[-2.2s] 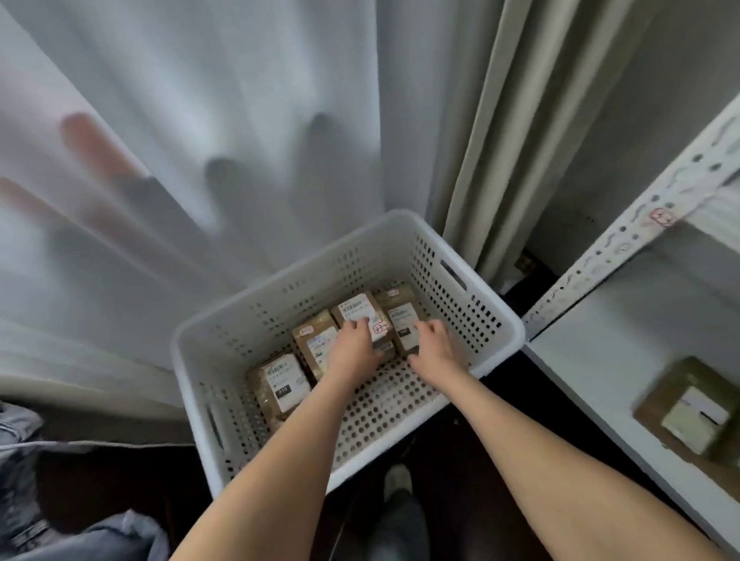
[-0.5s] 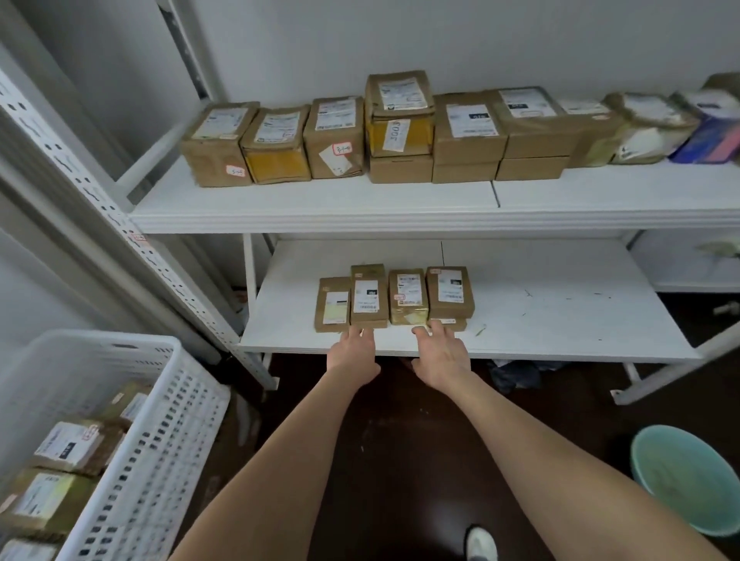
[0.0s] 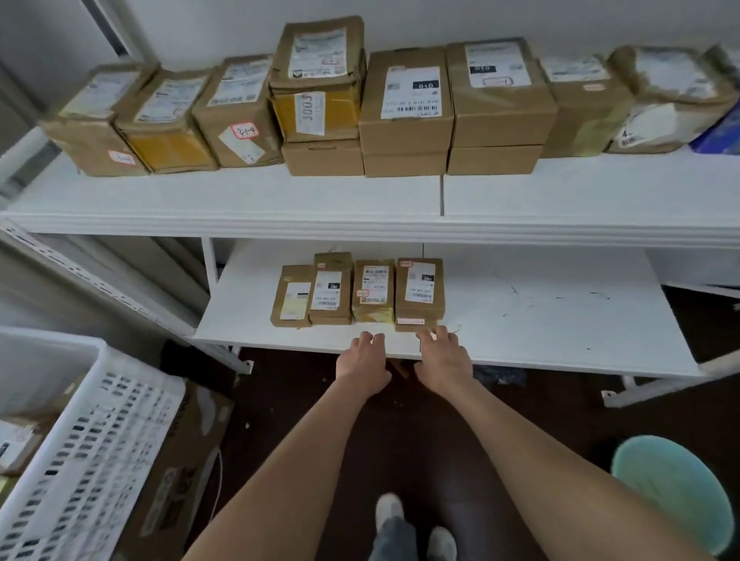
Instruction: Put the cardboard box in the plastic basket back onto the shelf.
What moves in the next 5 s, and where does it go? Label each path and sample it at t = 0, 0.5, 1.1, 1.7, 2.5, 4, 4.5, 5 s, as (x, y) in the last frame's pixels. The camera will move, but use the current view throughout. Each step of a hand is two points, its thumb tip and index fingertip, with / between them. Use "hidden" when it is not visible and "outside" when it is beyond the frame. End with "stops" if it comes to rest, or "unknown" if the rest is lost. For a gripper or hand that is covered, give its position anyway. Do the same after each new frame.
small cardboard box with yellowish tape and red-edged sticker: (373, 289) (373, 289) (379, 293) (382, 303) (244, 354) outside outside outside
plain brown cardboard box with white 090 label: (420, 287) (420, 287) (425, 285) (430, 291) (321, 304) outside outside outside
left hand: (384, 370)/(379, 331) (383, 324)/(375, 306) (373, 305)/(358, 300) (372, 310)/(362, 314) (241, 389)/(228, 389) outside outside outside
right hand: (418, 363)/(419, 328) (424, 335)/(435, 319) (437, 298)/(445, 302) (447, 303)/(452, 309) (363, 327)/(362, 323) outside outside outside/(17, 359)

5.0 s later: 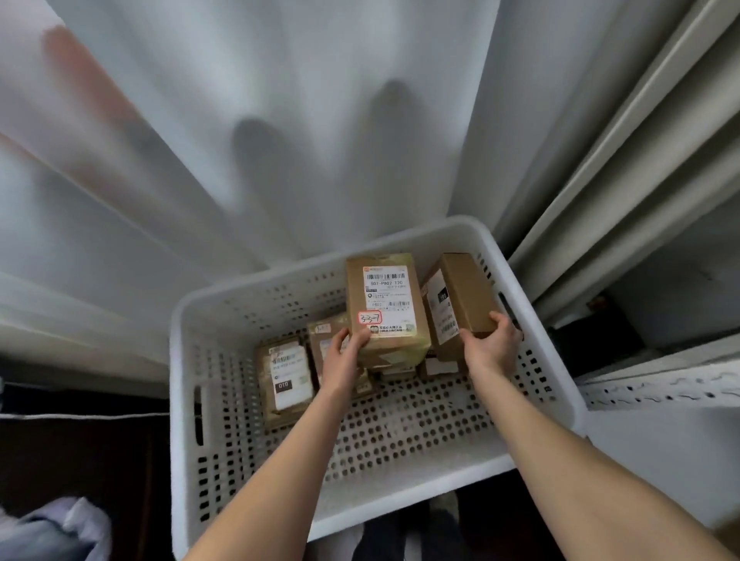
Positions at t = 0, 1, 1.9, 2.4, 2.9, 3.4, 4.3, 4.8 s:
small cardboard box with yellowish tape and red-edged sticker: (387, 308) (455, 301) (452, 324) stops
left hand: (371, 327)/(352, 326) (449, 335)/(433, 325) (453, 384)/(467, 335) outside/(578, 507) outside outside outside outside
right hand: (462, 329)/(490, 314) (477, 330)/(486, 310) (507, 402)/(512, 355) outside outside outside outside outside

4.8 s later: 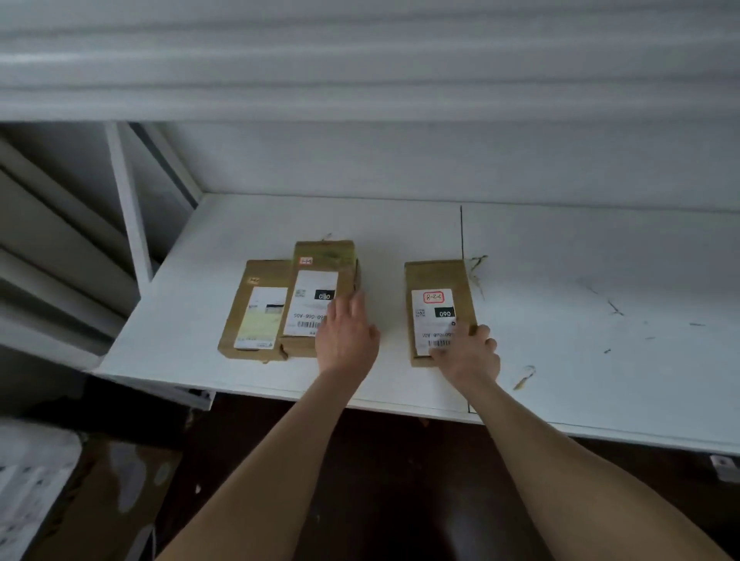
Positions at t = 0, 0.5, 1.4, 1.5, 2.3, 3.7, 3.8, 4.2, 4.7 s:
flat cardboard box with 060 label and red-edged sticker: (439, 309) (383, 306) (350, 304) (350, 304) (368, 308) outside outside outside outside
flat taped cardboard box with 080 label: (318, 291) (323, 294) (391, 298) (398, 298) (303, 303) outside outside outside outside
left hand: (369, 319)/(357, 285) (311, 327)/(294, 330) (358, 339)/(353, 317) (365, 334)/(354, 317) (259, 324)/(258, 322) unknown
right hand: (434, 348)/(462, 327) (373, 337)/(399, 340) (395, 330)/(411, 339) (409, 331)/(419, 335) (374, 333)/(387, 345) outside outside outside outside

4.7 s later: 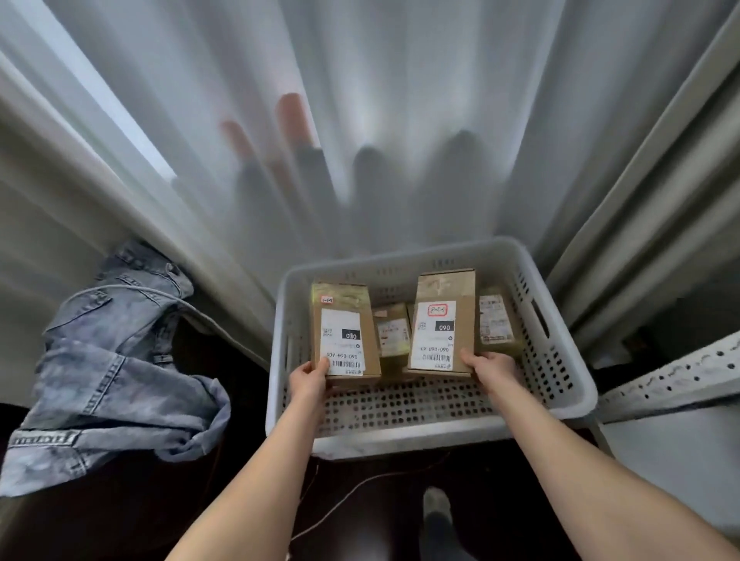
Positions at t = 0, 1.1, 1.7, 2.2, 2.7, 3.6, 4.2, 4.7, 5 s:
flat cardboard box with 060 label and red-edged sticker: (443, 323) (392, 328) stops
left hand: (327, 360)/(316, 365) (343, 340)/(338, 322) (469, 356)/(484, 331) (672, 559)/(694, 518) outside outside/(737, 531) outside outside/(716, 559) (654, 523)/(650, 521)
right hand: (458, 352)/(465, 357) (407, 338)/(422, 327) (512, 382)/(541, 366) outside outside outside outside outside outside

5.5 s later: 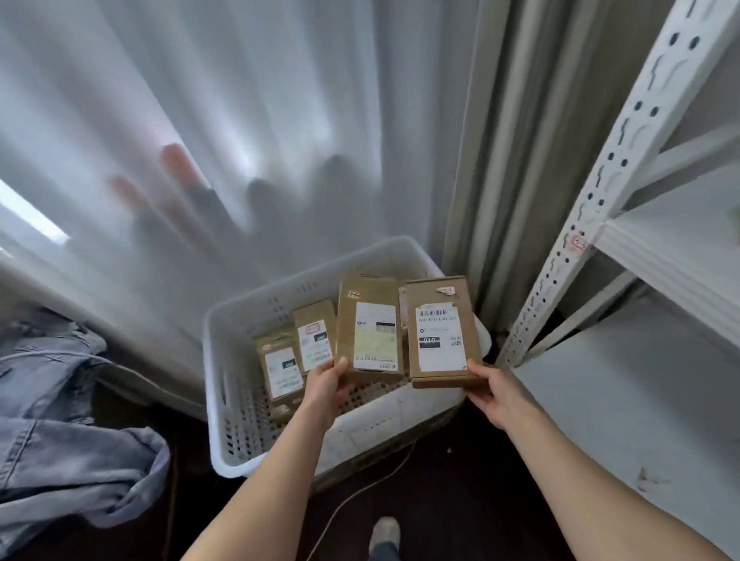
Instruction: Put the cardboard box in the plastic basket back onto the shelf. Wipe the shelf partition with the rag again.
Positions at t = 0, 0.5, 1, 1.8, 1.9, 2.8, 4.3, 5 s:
flat cardboard box with yellowish label: (371, 327) (298, 320) (308, 316) (317, 396) (317, 396) hidden hidden hidden
flat brown cardboard box with white 010 label: (442, 331) (352, 308) (342, 299) (367, 383) (367, 383) hidden hidden hidden
left hand: (347, 364)/(351, 364) (283, 357)/(288, 358) (297, 346)/(290, 339) outside outside unknown
right hand: (463, 366)/(465, 364) (379, 327)/(390, 323) (372, 329)/(386, 319) outside outside unknown

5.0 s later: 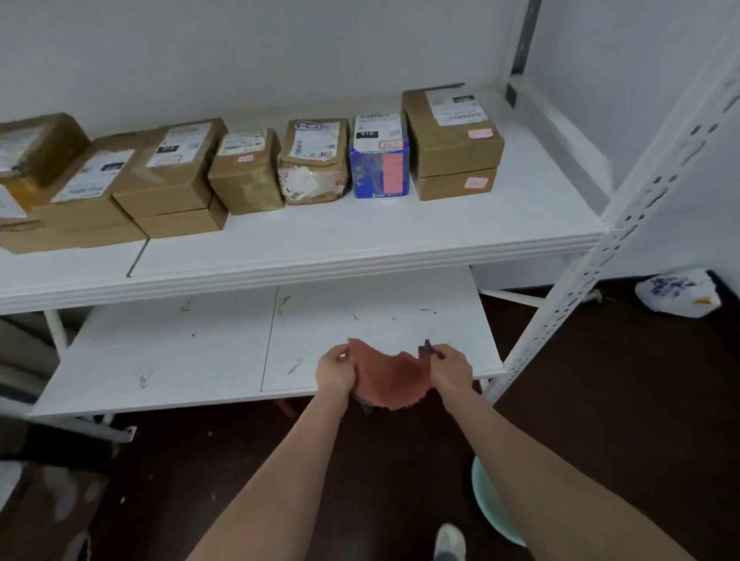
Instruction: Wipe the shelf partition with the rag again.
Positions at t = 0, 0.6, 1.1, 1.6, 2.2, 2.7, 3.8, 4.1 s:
reddish-orange rag: (391, 376) (428, 346) (399, 342) (447, 319) (424, 329) (406, 350) (427, 327) (377, 340)
left hand: (348, 358)/(352, 347) (392, 352)/(380, 338) (363, 341)/(356, 327) (380, 321)/(373, 307) (383, 326)/(381, 316) (379, 321)/(378, 313) (345, 332)/(336, 320) (345, 322)/(340, 313)
right hand: (438, 356)/(430, 350) (454, 351)/(466, 336) (384, 347)/(400, 329) (442, 311)/(456, 300) (420, 321)/(428, 308) (393, 348)/(397, 331) (419, 318)/(428, 306) (359, 337)/(366, 322)

